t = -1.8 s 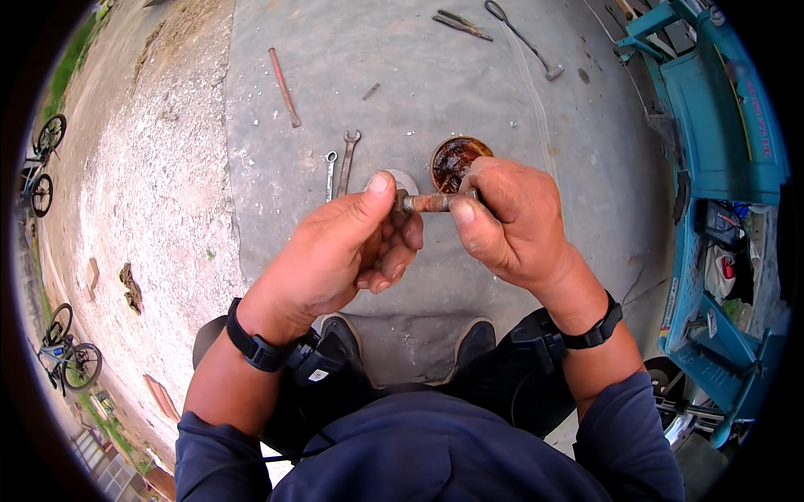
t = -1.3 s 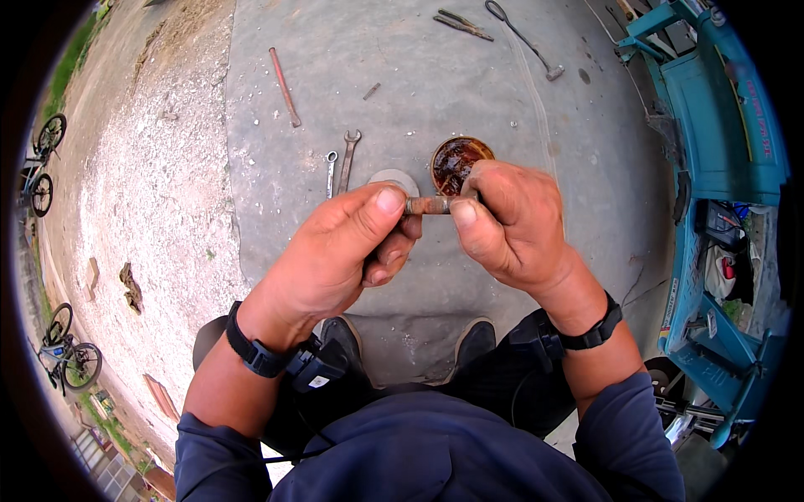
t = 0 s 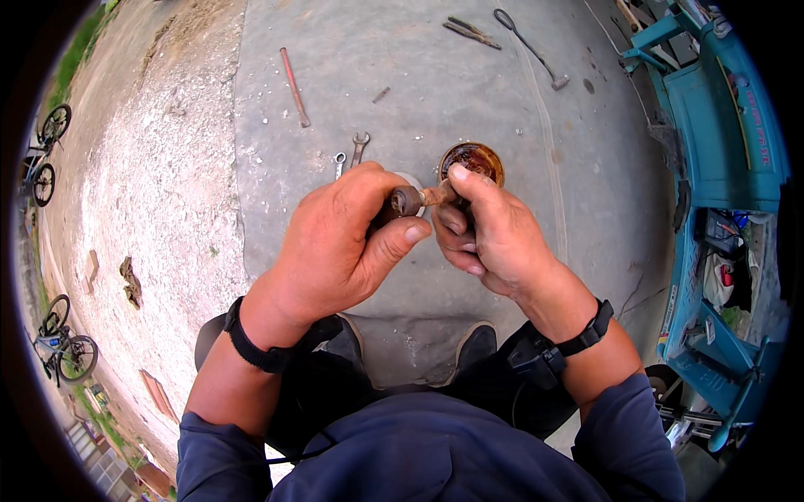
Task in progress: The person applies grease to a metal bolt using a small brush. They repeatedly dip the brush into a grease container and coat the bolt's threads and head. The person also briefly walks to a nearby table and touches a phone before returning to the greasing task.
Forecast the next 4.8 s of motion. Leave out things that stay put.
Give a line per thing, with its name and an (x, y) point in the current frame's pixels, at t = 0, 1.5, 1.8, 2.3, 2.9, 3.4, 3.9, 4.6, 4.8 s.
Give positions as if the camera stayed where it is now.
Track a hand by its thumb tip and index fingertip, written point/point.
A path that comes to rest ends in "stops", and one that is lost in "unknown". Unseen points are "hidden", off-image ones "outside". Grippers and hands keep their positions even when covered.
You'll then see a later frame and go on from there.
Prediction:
rusty metal bolt: (430, 197) hidden hidden outside outside outside outside stops

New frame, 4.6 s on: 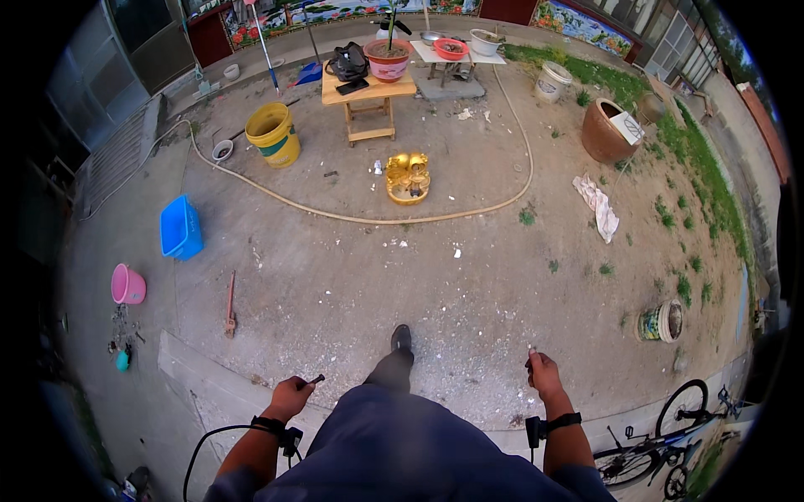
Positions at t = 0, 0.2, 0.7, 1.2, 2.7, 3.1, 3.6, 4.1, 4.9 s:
rusty metal bolt: (314, 380) (347, 307) (362, 251) (371, 193) (443, 149) (451, 153) stops
left hand: (313, 384)/(304, 386) (343, 312)/(335, 317) (361, 253)/(358, 265) (371, 193)/(371, 204) (446, 145)/(452, 150) (453, 148)/(460, 153) (458, 151)/(465, 156) unknown
right hand: (532, 350)/(528, 366) (542, 326)/(539, 345) (525, 172)/(532, 182) (449, 104)/(456, 107) (393, 96)/(394, 96) (368, 97)/(372, 97) (355, 103)/(359, 102) (347, 106)/(347, 105) (353, 104)/(354, 102)

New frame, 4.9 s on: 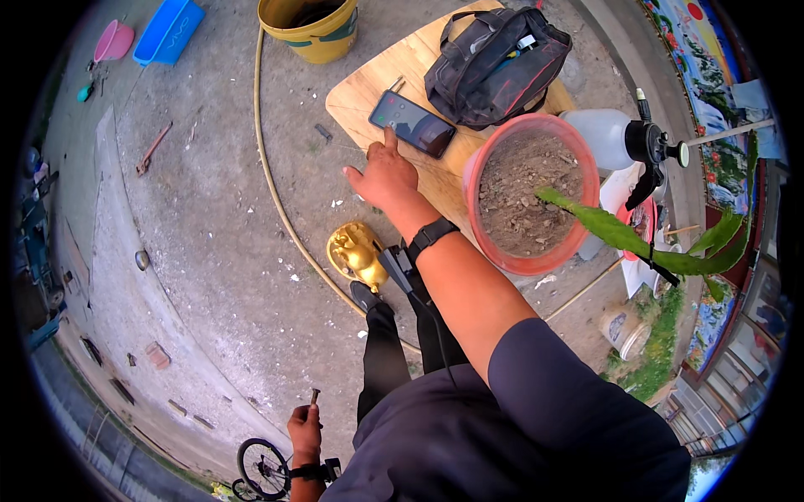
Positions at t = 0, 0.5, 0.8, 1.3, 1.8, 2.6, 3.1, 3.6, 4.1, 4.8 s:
rusty metal bolt: (314, 397) (317, 401) (316, 399) (317, 397) (314, 393) (305, 387) (300, 379) (294, 382) (294, 386) (295, 388)
left hand: (314, 406)/(316, 409) (315, 409)/(318, 413) (315, 407)/(317, 411) (317, 406)/(319, 410) (313, 402)/(315, 406) (304, 397)/(306, 399) (300, 389)/(301, 390) (294, 392)/(295, 392) (294, 396)/(296, 396) (294, 400)/(296, 399)
right hand: (351, 173)/(378, 155) (342, 160)/(370, 142) (338, 179)/(364, 159) (336, 214)/(355, 191) (421, 300)/(429, 283) (449, 316)/(460, 308) (467, 324)/(477, 316) (465, 330)/(477, 321) stops

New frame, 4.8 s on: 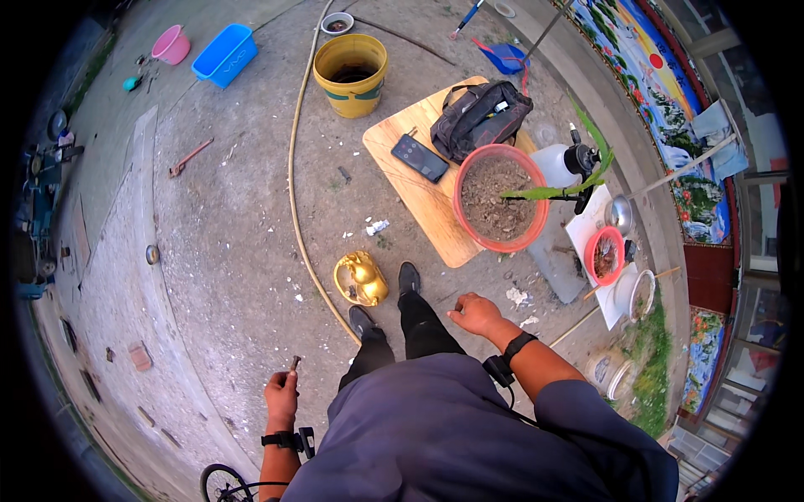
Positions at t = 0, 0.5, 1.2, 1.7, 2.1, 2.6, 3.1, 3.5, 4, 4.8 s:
rusty metal bolt: (295, 364) (292, 368) (291, 372) (290, 373) (291, 373) (303, 372) (312, 366) (315, 362) (318, 362) (368, 337)
left hand: (293, 373)/(293, 376) (290, 376)/(292, 379) (289, 380)/(290, 385) (289, 381)/(291, 385) (289, 381)/(290, 385) (301, 379)/(301, 385) (311, 373)/(308, 378) (313, 369)/(311, 374) (316, 369)/(314, 374) (361, 346)/(361, 348)
right hand: (449, 315)/(459, 312) (447, 314)/(458, 312) (446, 316)/(455, 311) (444, 319)/(454, 315) (446, 321)/(455, 317) (450, 326)/(459, 326) (450, 319)/(459, 319) (450, 312)/(458, 310) (450, 309)/(457, 308) (385, 345)/(379, 327)

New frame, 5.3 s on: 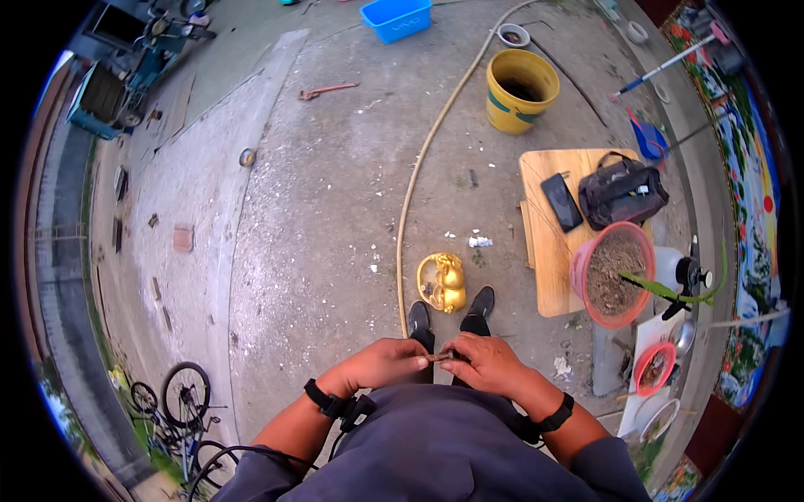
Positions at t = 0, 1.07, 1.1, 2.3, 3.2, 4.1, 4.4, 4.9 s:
rusty metal bolt: (437, 358) (347, 399) (350, 402) (374, 427) (377, 427) (403, 415) (373, 420) (293, 393)
small metal socket: (456, 356) (361, 393) (364, 395) hidden hidden hidden hidden hidden
left hand: (427, 361)/(428, 365) (326, 400)/(346, 418) (330, 404)/(350, 421) (363, 434)/(378, 442) (360, 433)/(385, 437) (392, 429)/(405, 424) (355, 405)/(379, 425) (272, 386)/(296, 401)
right hand: (446, 367)/(449, 354) (361, 406)/(362, 390) (366, 409)/(366, 393) (385, 430)/(397, 419) (389, 429)/(397, 413) (406, 408)/(422, 406) (376, 422)/(394, 417) (288, 386)/(309, 386)

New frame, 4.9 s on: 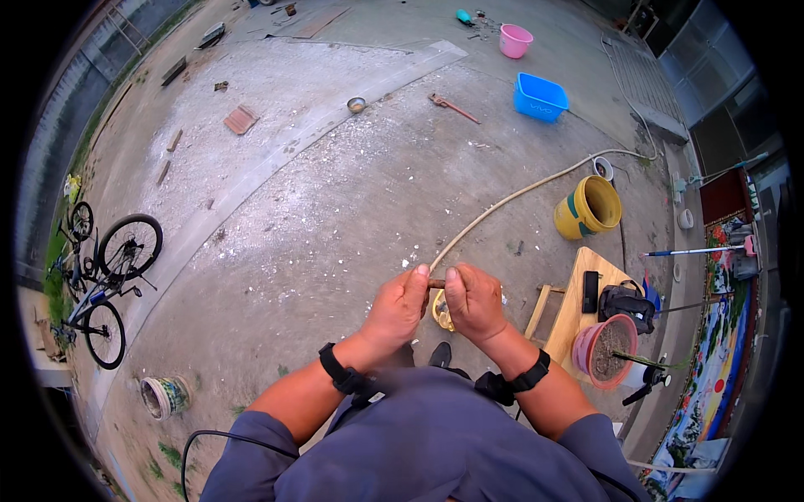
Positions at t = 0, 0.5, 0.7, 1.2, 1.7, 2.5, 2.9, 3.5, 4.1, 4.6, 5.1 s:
rusty metal bolt: (436, 284) (407, 260) (409, 255) (443, 262) (469, 293) (370, 184) (344, 125) (366, 48) (425, 43) (514, 95) (548, 99)
left hand: (423, 266)/(424, 295) (406, 256)/(382, 262) (404, 251)/(387, 260) (429, 244)/(427, 277) (476, 301)/(456, 294) (370, 178)/(355, 184) (336, 118)/(329, 126) (365, 46)/(356, 49) (426, 35)/(419, 46) (511, 94)/(514, 89) (551, 95)/(536, 94)
right hand: (446, 273)/(453, 286) (417, 240)/(412, 268) (421, 236)/(418, 265) (457, 243)/(460, 258) (476, 270)/(475, 298) (384, 173)/(385, 198) (354, 116)/(355, 138) (372, 41)/(373, 56) (437, 41)/(434, 53) (527, 101)/(510, 105) (560, 103)/(555, 111)

